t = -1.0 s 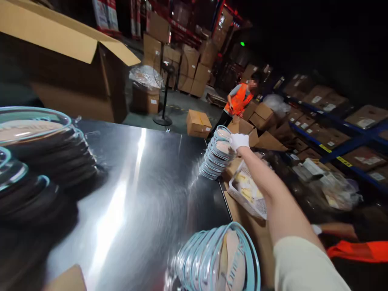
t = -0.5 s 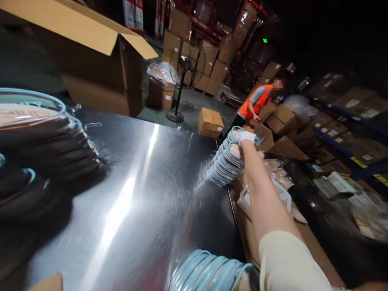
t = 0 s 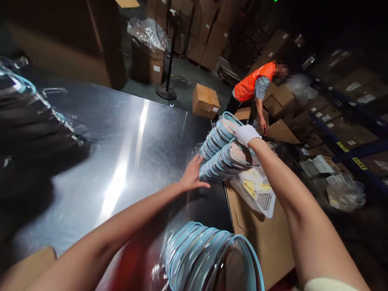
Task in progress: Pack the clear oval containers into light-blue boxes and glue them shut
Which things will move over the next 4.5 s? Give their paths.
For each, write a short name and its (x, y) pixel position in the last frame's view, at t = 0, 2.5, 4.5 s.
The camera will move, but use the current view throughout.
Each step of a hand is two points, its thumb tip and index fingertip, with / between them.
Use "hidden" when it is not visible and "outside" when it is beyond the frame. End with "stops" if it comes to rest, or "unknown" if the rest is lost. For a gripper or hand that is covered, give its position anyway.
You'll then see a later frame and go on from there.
stack of clear oval containers: (226, 162) outside outside

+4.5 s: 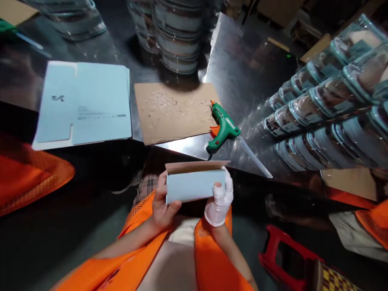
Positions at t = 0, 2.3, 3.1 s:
light-blue paper box: (195, 183) (183, 182) (192, 186)
green hot glue gun: (223, 128) hidden (232, 140)

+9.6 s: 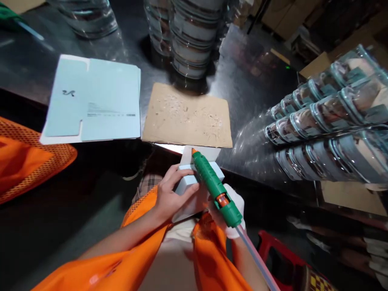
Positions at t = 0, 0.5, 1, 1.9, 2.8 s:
light-blue paper box: (193, 190) (192, 187) (195, 192) (194, 194) (169, 189)
green hot glue gun: (216, 190) (243, 153) (233, 146) stops
left hand: (194, 182)/(193, 174) (187, 179)/(185, 172) (186, 179)/(185, 175) (188, 175)/(191, 176) (155, 158)/(162, 165)
right hand: (210, 194)/(211, 196) (232, 158)/(230, 162) (229, 163)/(230, 158) (215, 190)/(211, 181) (301, 189)/(296, 191)

